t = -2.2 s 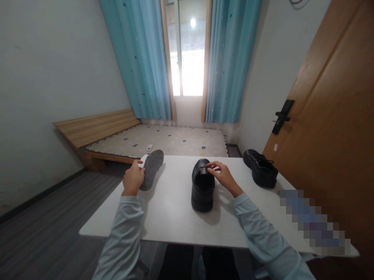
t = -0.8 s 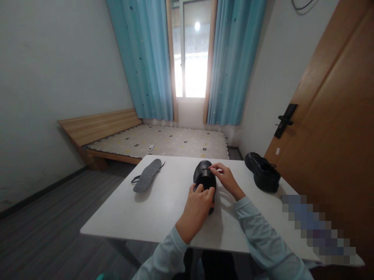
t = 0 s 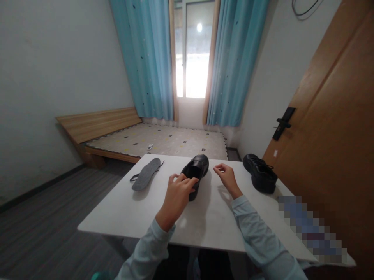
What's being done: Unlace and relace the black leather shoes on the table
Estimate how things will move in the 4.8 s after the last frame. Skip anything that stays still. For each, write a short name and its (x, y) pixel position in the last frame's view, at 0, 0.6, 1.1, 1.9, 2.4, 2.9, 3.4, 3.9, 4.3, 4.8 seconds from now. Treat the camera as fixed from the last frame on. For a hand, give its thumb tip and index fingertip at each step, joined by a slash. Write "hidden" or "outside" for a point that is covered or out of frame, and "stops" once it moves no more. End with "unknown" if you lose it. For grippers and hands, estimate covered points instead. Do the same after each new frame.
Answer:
black leather shoe: (195, 173) (148, 166) (139, 172) stops
black leather shoe: (261, 173) (261, 173) (261, 173) (261, 173) (252, 169) (256, 172) (239, 168) (212, 177) (208, 181) (201, 186)
black shoelace: (264, 163) (264, 163) (264, 163) (264, 163) hidden hidden hidden hidden (208, 167) (202, 171)
left hand: (194, 187)/(198, 181) (144, 174)/(147, 168) (163, 167)/(164, 163) (196, 182)/(200, 183) (195, 182)/(200, 183) (195, 183)/(200, 184) (196, 180)/(200, 181) (194, 173)/(195, 174) (197, 171)/(196, 170) (198, 173)/(198, 171)
right hand: (214, 168)/(215, 170) (215, 169)/(215, 170) (216, 169)/(215, 169) (221, 172)/(220, 169) (257, 164)/(258, 160) (260, 176)/(261, 174) (241, 163)/(241, 162) (205, 179)/(207, 176) (200, 185)/(203, 184) (198, 202)/(198, 194)

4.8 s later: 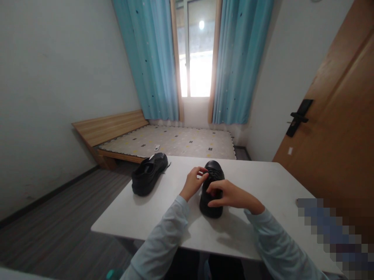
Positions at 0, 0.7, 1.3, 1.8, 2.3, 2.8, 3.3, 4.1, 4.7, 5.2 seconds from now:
black shoelace: (213, 173) (213, 175) (211, 174) (217, 170) (221, 174) (224, 176) (213, 175) (201, 171) (214, 176) (214, 175)
left hand: (207, 174)/(207, 172) (210, 180)/(209, 172) (209, 180)/(209, 173) (209, 181)/(212, 172) (209, 181)/(211, 172) (210, 180)/(210, 169) (211, 181)/(211, 177) (188, 167)/(188, 168) (216, 179)/(212, 175) (213, 180)/(213, 176)
right hand: (209, 206)/(208, 197) (219, 184)/(213, 176) (212, 177)/(211, 177) (223, 166)/(221, 168) (233, 161)/(232, 165) (230, 162)/(232, 162) (219, 174)/(215, 176) stops

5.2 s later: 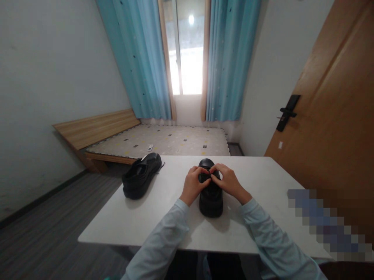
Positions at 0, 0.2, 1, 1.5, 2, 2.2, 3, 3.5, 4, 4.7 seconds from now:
black shoelace: (209, 174) (209, 174) (209, 175) (209, 174) (210, 173) (210, 173) (209, 173) (210, 170) (218, 172) (221, 176)
left hand: (208, 179)/(208, 175) (210, 179)/(207, 175) (206, 177)/(205, 174) (207, 176)/(206, 173) (209, 175)/(209, 173) (210, 176)/(208, 174) (207, 175)/(207, 174) (207, 176)/(208, 168) (212, 180)/(210, 167) (211, 180)/(210, 176)
right hand: (213, 176)/(211, 174) (214, 176)/(210, 175) (211, 176)/(210, 175) (212, 175)/(211, 176) (213, 176)/(212, 176) (213, 175)/(212, 175) (212, 177)/(210, 175) (213, 172)/(214, 171) (232, 158)/(230, 160) (243, 158)/(236, 161)

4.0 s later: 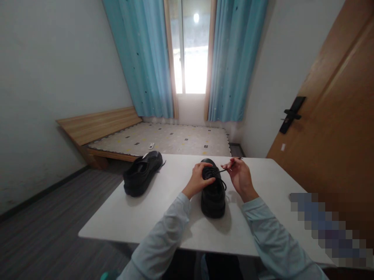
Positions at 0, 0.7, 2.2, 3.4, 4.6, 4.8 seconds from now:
left hand: (214, 180)/(212, 167) (213, 180)/(211, 176) (214, 181)/(215, 169) (214, 182)/(215, 169) (214, 183)/(206, 164) (213, 181)/(208, 165)
right hand: (235, 159)/(232, 161) (245, 159)/(238, 162) (216, 169)/(216, 171) (221, 169)/(217, 170) (232, 162)/(232, 162) (231, 162)/(231, 160)

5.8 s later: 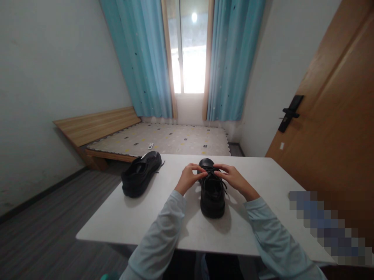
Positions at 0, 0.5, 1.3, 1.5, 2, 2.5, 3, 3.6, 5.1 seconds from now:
left hand: (207, 173)/(206, 172) (208, 171)/(207, 171) (209, 170)/(205, 166) (204, 169)/(200, 163) (201, 166)/(199, 163) (199, 163)/(197, 161) (196, 160)/(199, 163) (204, 172)/(204, 165) (205, 172)/(204, 165)

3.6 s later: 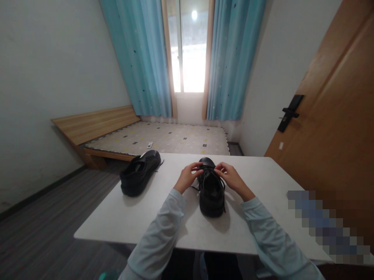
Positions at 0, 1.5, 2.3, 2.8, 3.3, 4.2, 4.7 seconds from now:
right hand: (214, 170)/(215, 171) (217, 166)/(219, 164) (218, 169)/(218, 170) (222, 162)/(220, 167) (219, 163)/(221, 168) (217, 169)/(219, 171) (223, 164)/(225, 166)

